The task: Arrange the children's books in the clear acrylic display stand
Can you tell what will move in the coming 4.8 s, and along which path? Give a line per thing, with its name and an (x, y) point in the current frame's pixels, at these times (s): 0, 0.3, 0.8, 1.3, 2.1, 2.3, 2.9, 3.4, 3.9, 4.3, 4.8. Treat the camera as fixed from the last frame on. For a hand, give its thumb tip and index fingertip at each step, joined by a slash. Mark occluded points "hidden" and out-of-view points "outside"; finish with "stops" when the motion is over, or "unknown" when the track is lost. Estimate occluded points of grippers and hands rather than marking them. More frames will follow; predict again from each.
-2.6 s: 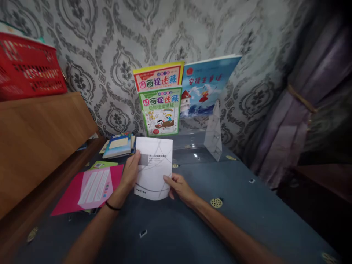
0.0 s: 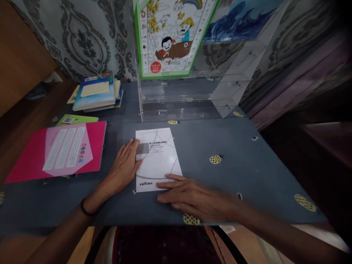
white Vatti manual booklet: (157, 158) (159, 158) (159, 158) (161, 160) (158, 160) (158, 158) (164, 162) (164, 154) (165, 122) (165, 122) (165, 16)
left hand: (140, 159)/(140, 141) (140, 159)/(143, 146) (141, 158)/(143, 148) (146, 160)/(151, 151) (145, 150)/(140, 137) (142, 146)/(134, 135) (149, 146)/(154, 144) (150, 144)/(151, 141) (147, 129)/(148, 121) (149, 124)/(149, 114) (134, 29)/(140, 19)
right hand: (172, 206)/(154, 203) (179, 165)/(172, 168) (172, 153)/(165, 146) (177, 156)/(172, 145) (174, 144)/(174, 140) (170, 147)/(172, 146) (181, 140)/(181, 147) (182, 141)/(177, 142) (197, 118)/(187, 125) (195, 115)/(188, 126) (207, 10)/(200, 36)

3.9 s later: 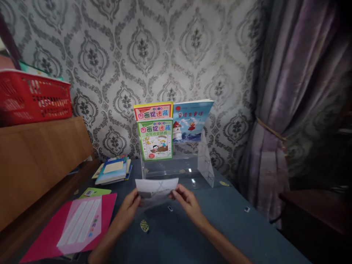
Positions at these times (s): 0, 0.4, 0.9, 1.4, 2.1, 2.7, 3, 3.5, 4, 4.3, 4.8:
white Vatti manual booklet: (156, 193) (157, 193) (152, 147) (155, 147) (156, 149) (156, 144) (156, 145) (156, 154) (156, 152) (156, 154) (156, 156)
left hand: (145, 198)/(147, 192) (147, 195)/(148, 187) (141, 150)/(143, 146) (143, 148)/(147, 145) (142, 152)/(143, 153) (142, 146)/(141, 146) (141, 147)/(140, 147) (141, 155)/(141, 157) (141, 155)/(141, 157) (142, 156)/(141, 158) (145, 179)/(146, 174)
right hand: (172, 191)/(171, 196) (172, 188)/(173, 197) (165, 148)/(166, 152) (166, 148)/(167, 150) (168, 151)/(169, 149) (169, 144)/(171, 144) (169, 144)/(170, 144) (168, 153)/(168, 153) (168, 154)/(169, 152) (167, 154)/(170, 154) (164, 163)/(171, 161)

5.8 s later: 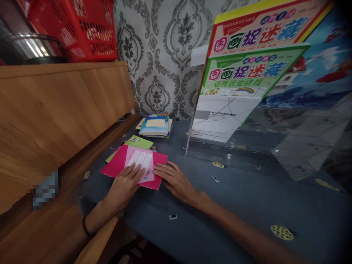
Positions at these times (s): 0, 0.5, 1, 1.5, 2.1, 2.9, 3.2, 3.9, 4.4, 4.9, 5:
pink children's picture book: (135, 166) (168, 173) (208, 188) (209, 200) (210, 199) (208, 198) (208, 198) (205, 201) (201, 197) (206, 199) (206, 200)
grey-blue sheet: hidden (129, 165) (136, 172) (140, 171) (136, 156) (130, 155) stops
left hand: (135, 181)/(147, 170) (167, 182)/(178, 180) (184, 152)/(184, 154) (152, 163)/(152, 154) (140, 136)/(136, 141) (182, 193)/(183, 182) (183, 193)/(185, 180) (176, 174)/(184, 167) (173, 167)/(181, 157) stops
right hand: (162, 179)/(150, 172) (192, 181)/(185, 173) (215, 178)/(203, 176) (210, 187)/(207, 182) (210, 187)/(207, 179) (170, 179)/(168, 167) (186, 173)/(184, 162) (195, 179)/(193, 167) (175, 210)/(165, 197) (191, 211)/(180, 192) (206, 187)/(197, 174)

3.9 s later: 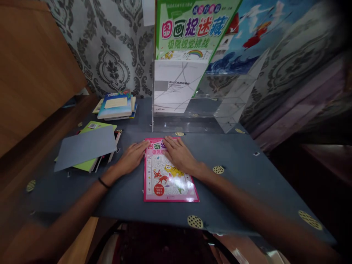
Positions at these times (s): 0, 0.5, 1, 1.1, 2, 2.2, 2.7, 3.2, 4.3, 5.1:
pink children's picture book: (169, 168) (167, 167) (168, 168) (168, 169) (166, 168) (166, 169) (151, 168) (145, 169) (148, 169) (149, 169)
left hand: (144, 152)/(151, 144) (140, 147)/(147, 136) (142, 148)/(147, 137) (141, 148)/(147, 137) (143, 149)/(148, 138) (143, 149)/(149, 138) (142, 148)/(145, 140) (143, 154)/(146, 143) (147, 142)/(146, 137) (147, 147)/(145, 138)
right hand: (161, 151)/(159, 141) (146, 185)/(137, 177) (159, 181)/(149, 168) (170, 156)/(163, 147) (196, 194)/(184, 180) (198, 214)/(186, 199) (162, 222)/(150, 213) (156, 141)/(148, 139) (139, 176)/(130, 173) (149, 212)/(135, 194)

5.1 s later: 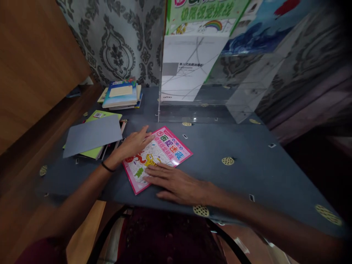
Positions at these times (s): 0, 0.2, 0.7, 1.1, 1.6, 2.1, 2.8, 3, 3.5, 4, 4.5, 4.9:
pink children's picture book: (155, 158) (155, 159) (155, 154) (159, 146) (171, 160) (181, 165) (224, 107) (184, 156) (181, 157) (178, 158) (181, 160) (178, 157)
left hand: (153, 136)/(152, 128) (153, 139)/(152, 130) (157, 178)/(159, 155) (154, 165)/(159, 159) (188, 157)/(184, 157) (185, 160)/(183, 163) (169, 141)/(168, 143) (133, 140)/(136, 139) (168, 165)/(167, 150) (168, 167)/(166, 150) (164, 158)/(164, 144) (172, 186)/(178, 170)
right hand: (156, 198)/(142, 181) (172, 173)/(162, 156) (185, 157)/(178, 144) (200, 144)/(192, 135) (192, 149)/(180, 141) (199, 146)/(182, 145) (232, 133)/(218, 113) (188, 171)/(169, 164) (171, 165)/(164, 149) (181, 149)/(177, 134) (194, 144)/(190, 132) (193, 144)/(187, 135)

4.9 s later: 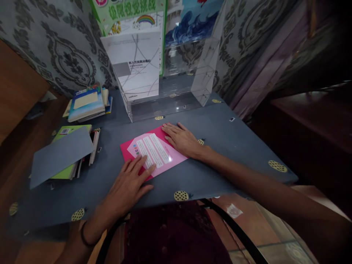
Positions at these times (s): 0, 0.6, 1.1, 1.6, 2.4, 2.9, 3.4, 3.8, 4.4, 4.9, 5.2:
pink children's picture book: (154, 153) (155, 154) (156, 156) (155, 155) (154, 156) (153, 155) (155, 153) (158, 157) (158, 161) stops
left hand: (152, 182)/(156, 166) (148, 180)/(154, 168) (152, 146)/(157, 141) (156, 138)/(161, 133) (156, 139)/(161, 133) (148, 138)/(154, 133) (127, 137)/(133, 134) (129, 138)/(134, 134) (136, 148)/(137, 137) stops
right hand: (166, 137)/(160, 129) (171, 171)/(165, 151) (176, 129)/(165, 125) (180, 131)/(171, 129) (198, 164)/(185, 162) (156, 150)/(149, 140) (127, 159)/(118, 155) (129, 165)/(117, 166) (132, 176)/(120, 179) (158, 203)/(136, 202) (190, 178)/(176, 168)

